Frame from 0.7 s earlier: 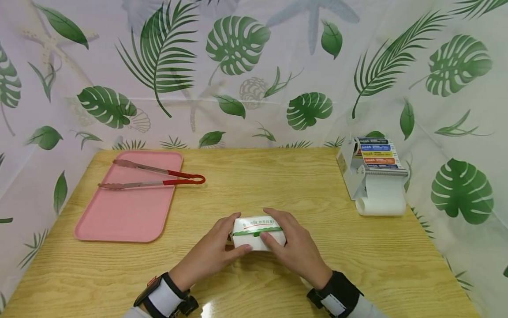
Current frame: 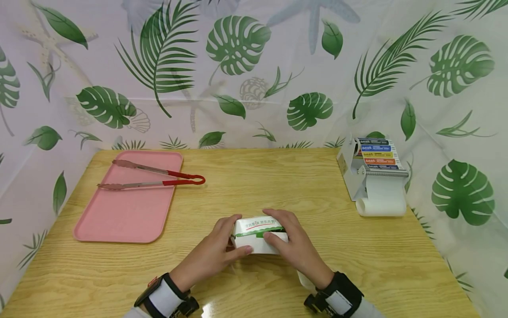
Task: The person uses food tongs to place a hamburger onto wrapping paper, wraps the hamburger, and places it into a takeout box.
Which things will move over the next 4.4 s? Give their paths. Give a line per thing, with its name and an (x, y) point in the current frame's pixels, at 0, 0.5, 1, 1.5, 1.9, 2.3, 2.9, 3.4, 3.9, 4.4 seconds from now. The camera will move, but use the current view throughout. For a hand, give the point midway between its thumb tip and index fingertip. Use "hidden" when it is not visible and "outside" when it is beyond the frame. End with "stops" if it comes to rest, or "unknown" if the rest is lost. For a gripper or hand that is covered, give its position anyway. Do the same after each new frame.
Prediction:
green and white takeout box: (260, 234) (259, 233) (257, 236) (256, 236) (255, 235) (253, 237) (253, 235) (252, 234) (254, 245) hidden
left hand: (256, 224) (256, 221) (253, 220) (252, 220) (251, 220) (251, 220) (252, 219) (251, 219) (255, 241) unknown
right hand: (270, 216) (272, 216) (273, 221) (275, 219) (277, 216) (276, 218) (272, 219) (275, 222) (269, 244) unknown

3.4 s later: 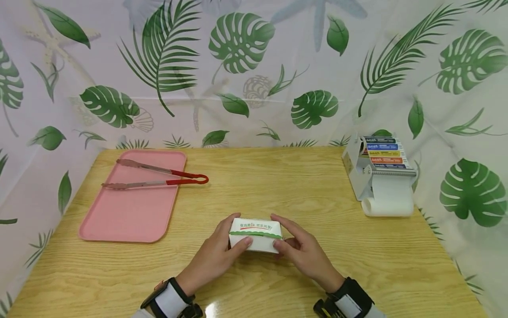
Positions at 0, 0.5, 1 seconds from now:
green and white takeout box: (256, 235) (257, 246) hidden
left hand: (255, 219) (259, 242) unknown
right hand: (279, 223) (272, 245) unknown

